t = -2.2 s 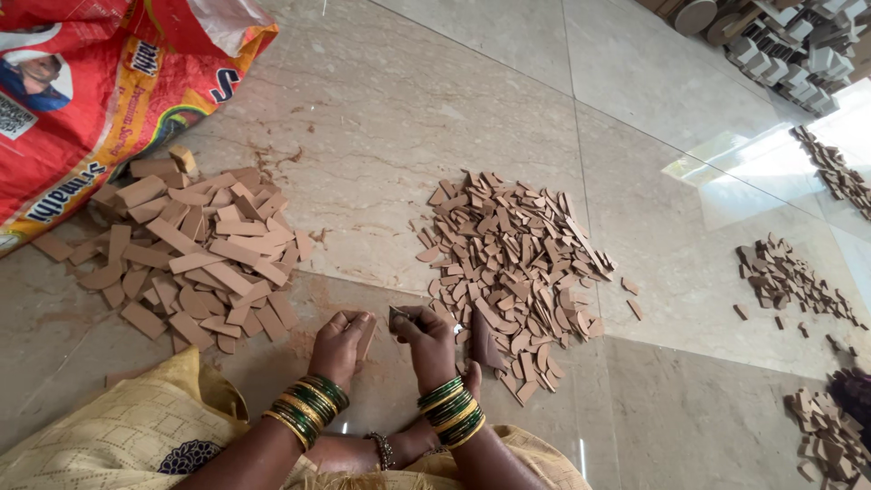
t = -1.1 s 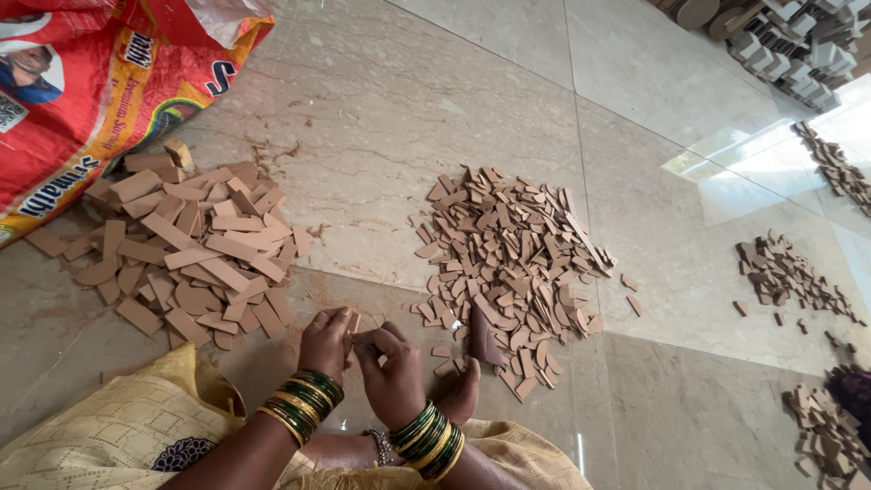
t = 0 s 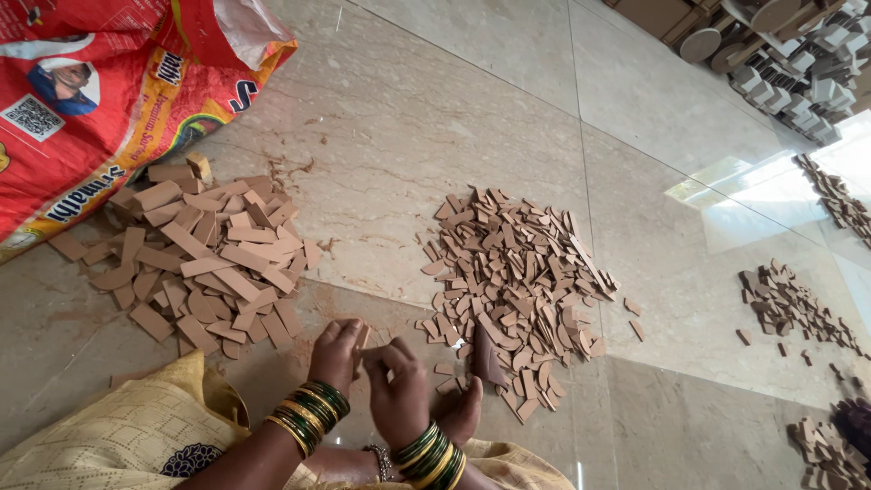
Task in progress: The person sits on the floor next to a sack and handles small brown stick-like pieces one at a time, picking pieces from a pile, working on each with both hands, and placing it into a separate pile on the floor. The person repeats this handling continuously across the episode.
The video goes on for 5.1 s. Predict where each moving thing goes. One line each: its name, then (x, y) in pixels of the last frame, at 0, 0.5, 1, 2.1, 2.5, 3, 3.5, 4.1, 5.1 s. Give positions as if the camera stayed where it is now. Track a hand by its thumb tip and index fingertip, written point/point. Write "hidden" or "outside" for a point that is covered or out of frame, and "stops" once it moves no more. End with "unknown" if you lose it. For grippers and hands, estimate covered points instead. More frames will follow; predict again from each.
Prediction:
small dark sandpaper piece: (370, 354) (371, 354) (388, 343) (377, 353) (391, 342) (392, 342) (400, 339) (414, 326) (407, 334)
flat brown rectangular piece: (361, 340) (360, 340) (370, 343) (365, 341) (373, 351) (375, 347) (370, 327) (384, 336) (386, 336)
left hand: (358, 321)/(365, 328) (356, 321)/(362, 328) (367, 326)/(372, 333) (359, 319)/(362, 326) (371, 328)/(374, 332) (371, 328)/(375, 332) (362, 316)/(347, 310) (401, 347)/(395, 328) (394, 344)/(392, 325)
right hand: (376, 356)/(370, 354) (374, 359)/(368, 357) (386, 346)/(381, 344) (371, 360)/(369, 356) (387, 347)/(384, 346) (388, 346)/(385, 346) (405, 336)/(403, 333) (411, 330)/(407, 327) (406, 336)/(404, 332)

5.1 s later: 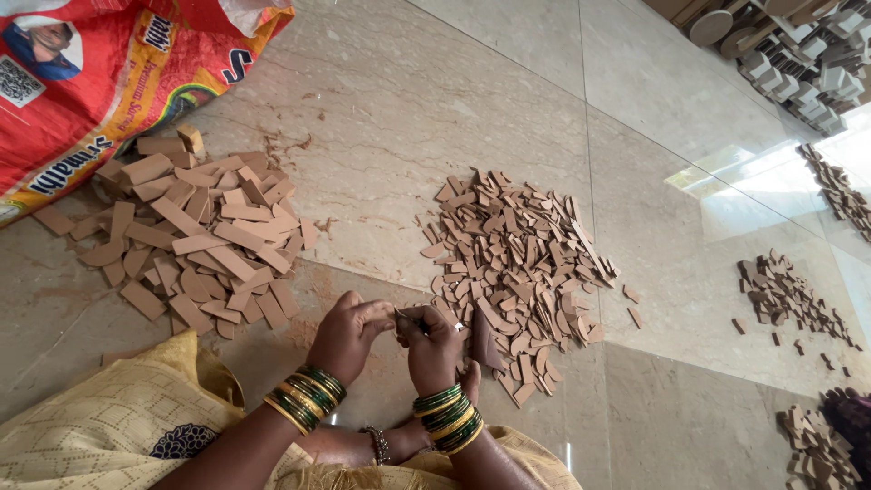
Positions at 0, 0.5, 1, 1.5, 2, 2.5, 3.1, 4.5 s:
small dark sandpaper piece: (406, 317) (408, 320) (408, 317) (408, 319) (408, 318) (401, 318) (391, 318) (365, 340)
flat brown rectangular piece: (384, 318) (386, 320) (388, 321) (388, 322) (387, 322) (377, 320) (367, 328) (363, 323)
left hand: (392, 327)/(390, 308) (392, 328)/(390, 310) (390, 328)/(388, 311) (391, 330)/(389, 312) (392, 333)/(389, 312) (378, 318)/(379, 309) (369, 304)/(374, 315) (360, 305)/(367, 308)
right hand: (404, 320)/(402, 316) (403, 321)/(401, 317) (401, 321)/(399, 318) (405, 323)/(401, 318) (404, 318)/(402, 315) (394, 321)/(395, 319) (385, 323)/(385, 321) (373, 345)/(367, 333)

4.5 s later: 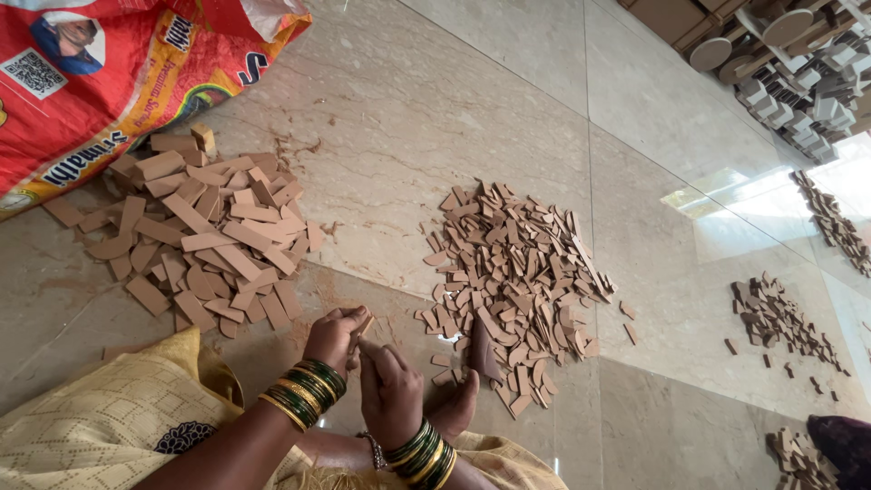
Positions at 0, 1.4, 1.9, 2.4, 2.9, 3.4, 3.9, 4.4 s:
small dark sandpaper piece: (366, 344) (362, 346) (350, 347) (374, 330) (378, 330) (354, 347) (353, 353) (377, 330)
right hand: (373, 350)/(368, 338) (367, 359)/(360, 339) (356, 357)/(355, 354) (374, 341)/(368, 329) (379, 345)/(371, 331) (366, 358)/(357, 344) (362, 354)/(356, 348) (375, 340)/(368, 334)

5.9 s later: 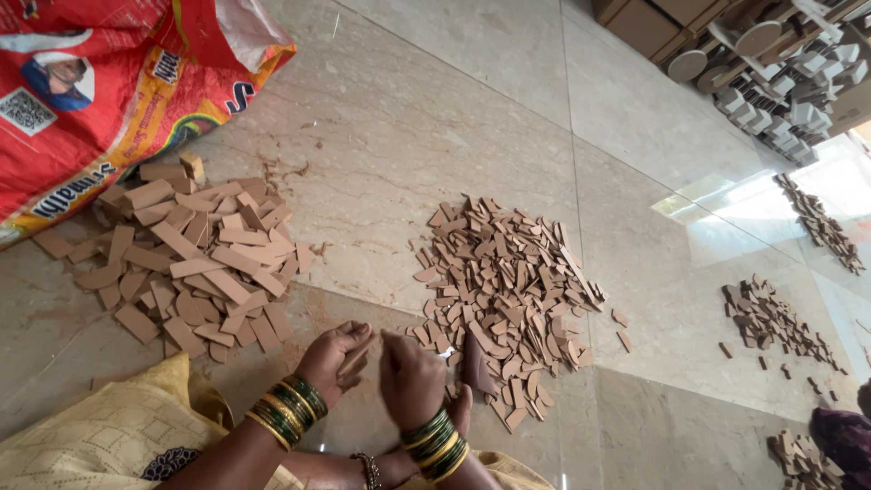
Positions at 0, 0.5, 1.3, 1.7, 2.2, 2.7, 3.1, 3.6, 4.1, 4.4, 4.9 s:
small dark sandpaper piece: (388, 338) (394, 335) (385, 333) (381, 336) (338, 370) (378, 339) (377, 337) (369, 338) (371, 338) stops
flat brown rectangular piece: (357, 355) (367, 338) (354, 345) (344, 346) (346, 352) (357, 353) (350, 356) (348, 353) (344, 365) (352, 364) (354, 368)
left hand: (366, 326)/(370, 333) (371, 340)/(372, 317) (348, 343)/(359, 320) (317, 307)/(342, 306) (309, 305)/(348, 308) (315, 307)/(351, 306) (313, 309)/(355, 309) (313, 302)/(357, 304) (309, 308)/(350, 314) (307, 307)/(351, 309) (313, 316)/(347, 317)
right hand: (384, 349)/(384, 343) (398, 333)/(391, 333) (382, 341)/(382, 332) (379, 345)/(377, 334) (346, 374)/(335, 362) (367, 353)/(360, 347) (369, 350)/(360, 351) (365, 350)/(364, 342) (355, 363)/(349, 355) (366, 352)/(364, 341) (378, 343)/(375, 337)

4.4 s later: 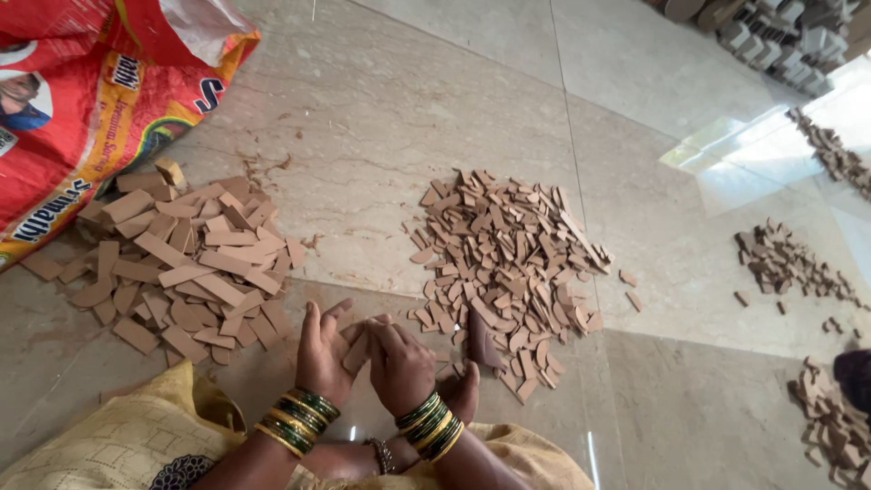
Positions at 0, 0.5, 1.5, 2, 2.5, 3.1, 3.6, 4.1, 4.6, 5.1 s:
small dark sandpaper piece: (374, 325) (380, 326) (383, 322) (376, 328) (370, 328) (376, 325) (362, 337) (341, 341) (525, 284) (479, 310)
flat brown rectangular piece: (358, 353) (361, 355) (332, 326) (350, 342) (354, 352) (302, 291) hidden hidden hidden hidden
left hand: (305, 301)/(352, 298) (314, 310)/(349, 306) (324, 304)/(344, 294) (349, 319)/(363, 302) (309, 305)/(372, 313) (237, 275)/(286, 254) (170, 261)/(201, 243) (342, 296)/(345, 286) (367, 335)/(365, 314) (360, 370)/(358, 340)
right hand: (368, 340)/(365, 329) (381, 329)/(378, 323) (379, 328)/(378, 323) (374, 335)/(372, 326) (366, 343)/(359, 338) (383, 331)/(374, 326) (369, 338)/(361, 335) (353, 343)/(348, 341) (525, 289)/(522, 281) (487, 310)/(488, 305)

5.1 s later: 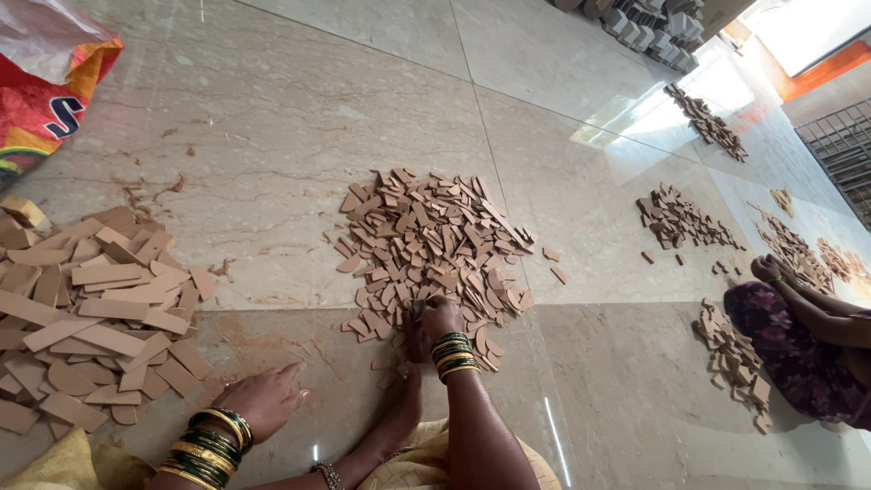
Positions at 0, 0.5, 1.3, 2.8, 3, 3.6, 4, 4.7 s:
small dark sandpaper piece: (419, 308) (420, 303) (354, 319) (343, 344) (341, 342) (360, 328) (346, 332) (339, 337)
flat brown angled piece: hidden hidden (309, 333) (338, 365) (332, 359) (329, 344) (327, 345) (323, 349)
right hand: (427, 306)/(428, 301) (428, 303)/(429, 297) (376, 320)/(365, 316) (354, 337)/(348, 334) (349, 337)/(343, 336) (365, 328)/(360, 326) (349, 333)/(343, 332) (335, 351)/(329, 342)

